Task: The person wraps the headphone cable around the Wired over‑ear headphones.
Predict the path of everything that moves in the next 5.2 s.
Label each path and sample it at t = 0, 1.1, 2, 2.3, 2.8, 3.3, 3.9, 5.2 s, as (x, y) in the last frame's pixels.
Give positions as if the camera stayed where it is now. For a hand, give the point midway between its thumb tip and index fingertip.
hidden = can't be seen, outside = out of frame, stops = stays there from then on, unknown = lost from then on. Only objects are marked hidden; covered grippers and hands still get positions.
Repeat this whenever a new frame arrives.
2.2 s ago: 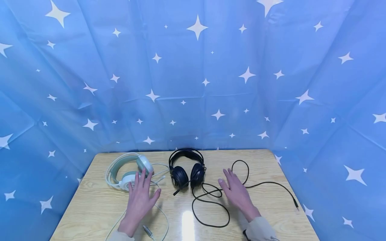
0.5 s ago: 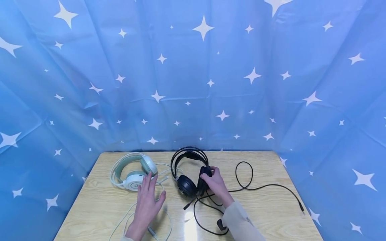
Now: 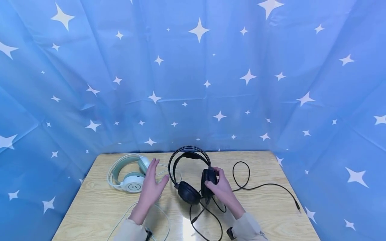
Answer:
black wired over-ear headphones: (194, 177) (192, 190) (191, 190) (191, 189) (187, 187) (184, 187) (186, 195) (189, 192)
left hand: (168, 167) (188, 167) (182, 172) (182, 169) (178, 168) (173, 167) (177, 172) (169, 169)
right hand: (214, 176) (213, 186) (213, 186) (213, 185) (217, 176) (221, 181) (223, 179) (213, 181)

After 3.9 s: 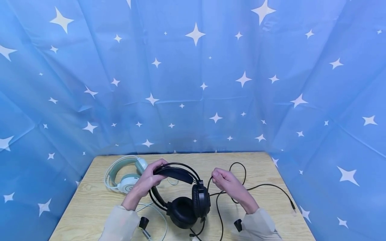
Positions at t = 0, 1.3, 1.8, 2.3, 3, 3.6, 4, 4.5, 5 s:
black wired over-ear headphones: (183, 195) (186, 192) (191, 175) (191, 163) (190, 162) (183, 163) (183, 165) (183, 166) (183, 173)
left hand: (174, 173) (167, 170) (166, 159) (165, 157) (166, 157) (169, 158) (170, 160) (171, 161) (173, 166)
right hand: (220, 179) (209, 182) unknown

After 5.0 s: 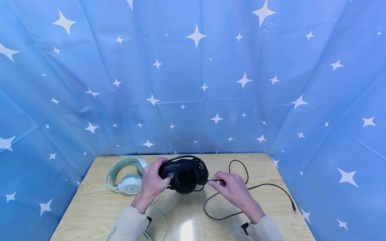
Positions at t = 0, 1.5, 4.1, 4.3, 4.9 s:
black wired over-ear headphones: (183, 174) (184, 190) (195, 168) (194, 166) (190, 164)
left hand: (173, 167) (170, 171) (169, 161) stops
right hand: (215, 184) (216, 164) unknown

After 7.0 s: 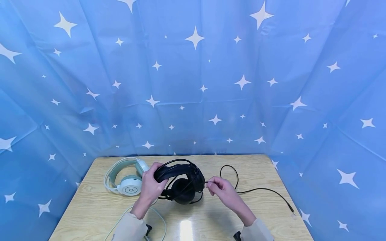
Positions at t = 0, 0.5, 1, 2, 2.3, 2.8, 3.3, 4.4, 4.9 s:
black wired over-ear headphones: (182, 181) (185, 185) (186, 186) (188, 191) (188, 194) (191, 195) (194, 193) (189, 166) (187, 164)
left hand: (171, 173) (176, 173) (177, 173) (172, 175) (171, 176) (171, 175) (169, 170) (163, 161) (162, 161)
right hand: (212, 187) (214, 178) (214, 176) (218, 171) (215, 168) (208, 167) (207, 170) (203, 192) (197, 195)

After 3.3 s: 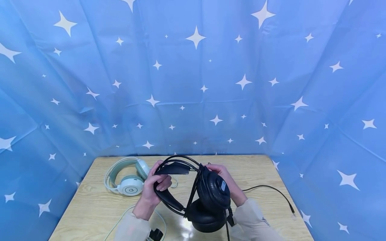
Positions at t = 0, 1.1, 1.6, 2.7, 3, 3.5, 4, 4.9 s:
black wired over-ear headphones: (194, 193) (190, 166) (187, 164) (184, 165) (183, 166) (182, 166) (180, 167) (179, 170)
left hand: (169, 171) (163, 161) (162, 161) (161, 166) (163, 165) (164, 166) (165, 167) (168, 168)
right hand: (207, 171) (203, 193) (197, 195) (196, 201) (197, 203) (199, 205) (205, 200) (212, 191)

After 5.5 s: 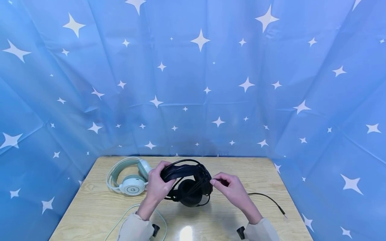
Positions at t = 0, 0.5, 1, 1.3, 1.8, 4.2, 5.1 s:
black wired over-ear headphones: (187, 183) (189, 186) (188, 188) (188, 192) (190, 197) (196, 172) (192, 167)
left hand: (178, 172) (181, 175) (181, 175) (179, 175) (175, 177) (168, 169) (164, 167)
right hand: (216, 182) (215, 178) (217, 177) (217, 176) (217, 173) (205, 200) (200, 201)

